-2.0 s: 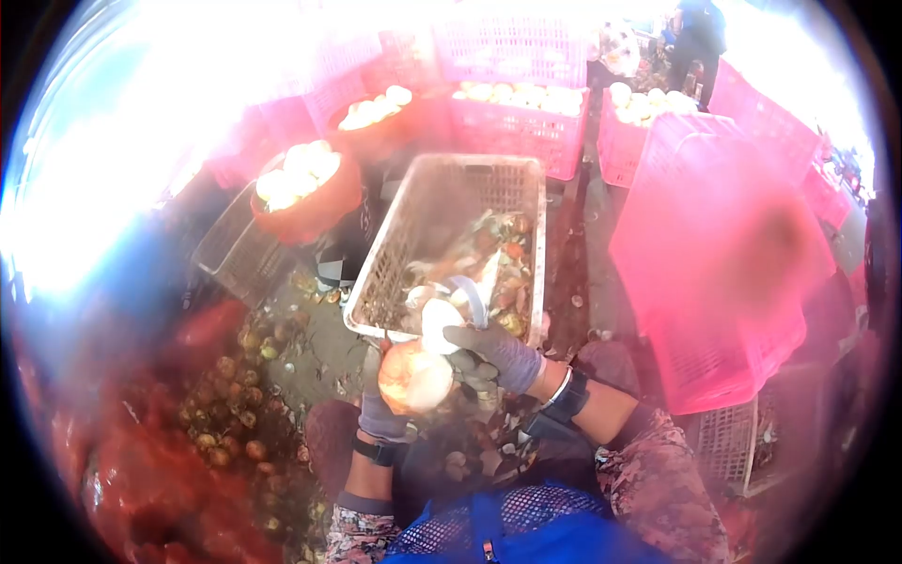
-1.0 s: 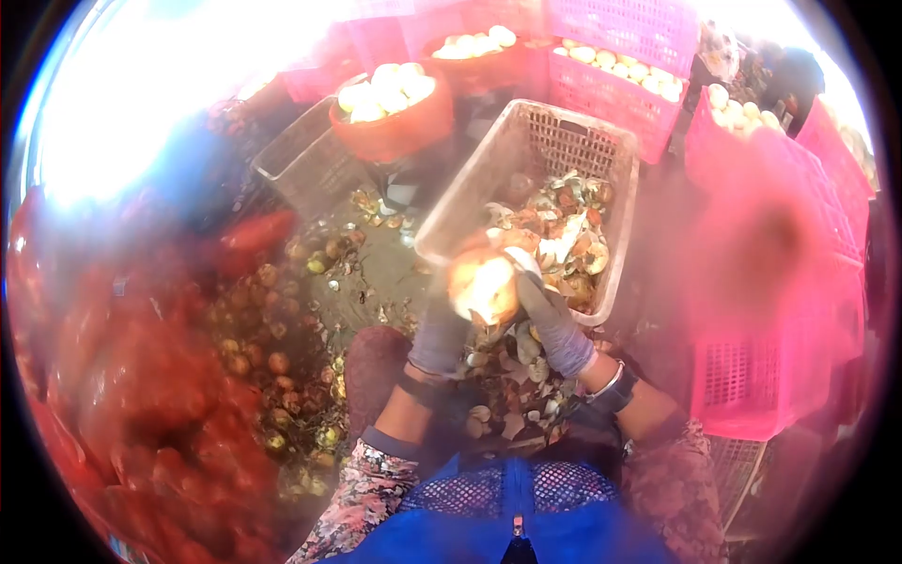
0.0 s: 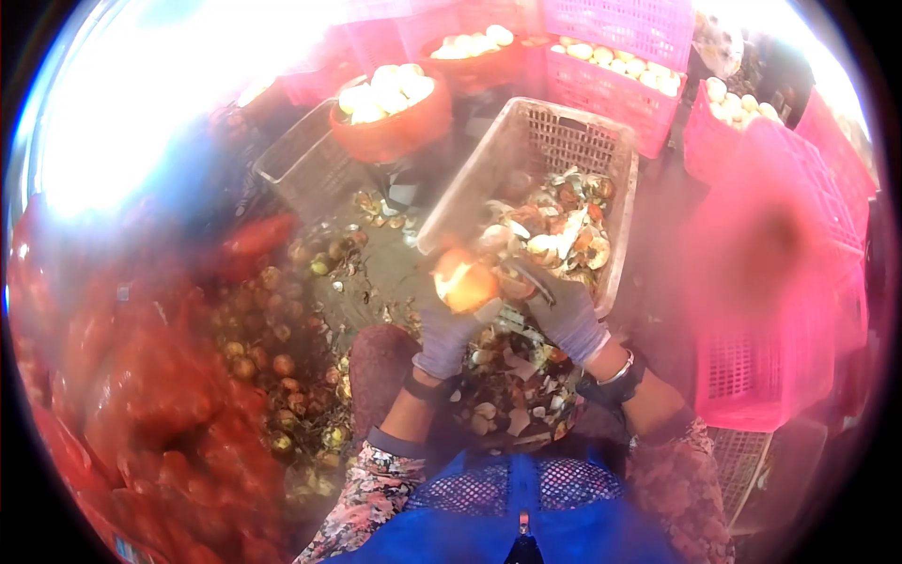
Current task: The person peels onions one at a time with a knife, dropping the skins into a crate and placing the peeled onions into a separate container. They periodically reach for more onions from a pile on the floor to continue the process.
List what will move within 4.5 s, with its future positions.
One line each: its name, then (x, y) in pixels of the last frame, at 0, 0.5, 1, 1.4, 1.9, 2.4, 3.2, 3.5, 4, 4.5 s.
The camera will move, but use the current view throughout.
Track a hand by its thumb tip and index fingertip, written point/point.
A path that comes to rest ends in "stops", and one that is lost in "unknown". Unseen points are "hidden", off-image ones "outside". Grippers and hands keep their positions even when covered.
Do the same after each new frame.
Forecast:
onion: (465, 282) (475, 285) (484, 296) (488, 299) (491, 293) (498, 299) (495, 316) (499, 326) (507, 304) (493, 293)
small curved knife: (536, 282) (520, 292) (518, 298) (518, 298) hidden hidden hidden (560, 257) hidden hidden
left hand: (496, 302)/(455, 254) (513, 311)/(455, 255) (517, 323)/(463, 264) (516, 324)/(467, 263) (526, 316)/(472, 257) (527, 322)/(481, 265) (448, 305)/(502, 276) (469, 337)/(511, 288) (523, 324)/(502, 286) (516, 308)/(484, 273)
right hand: (531, 291)/(520, 257) (532, 312)/(510, 268) (533, 310)/(508, 266) (524, 318)/(513, 281) (524, 318)/(512, 289) (519, 316)/(516, 308) (529, 314)/(506, 289) (542, 307)/(543, 320) (548, 295)/(539, 284) (527, 311)/(528, 274)

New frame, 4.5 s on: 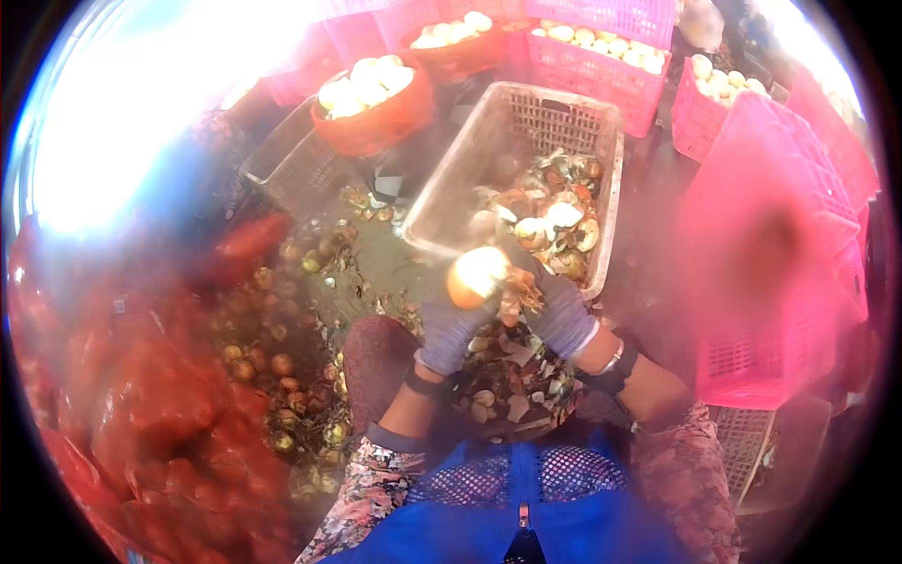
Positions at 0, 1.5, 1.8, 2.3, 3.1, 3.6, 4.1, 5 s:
small curved knife: hidden (502, 293) (523, 257) (538, 278) (500, 284) (552, 244) (516, 252) (564, 235)
right hand: (515, 295)/(515, 258) (511, 289)/(506, 243) (500, 282)/(501, 245) (510, 281)/(501, 266) (525, 287)/(503, 252) (546, 269)/(536, 242) (513, 275)/(502, 233) (541, 243)/(544, 223)

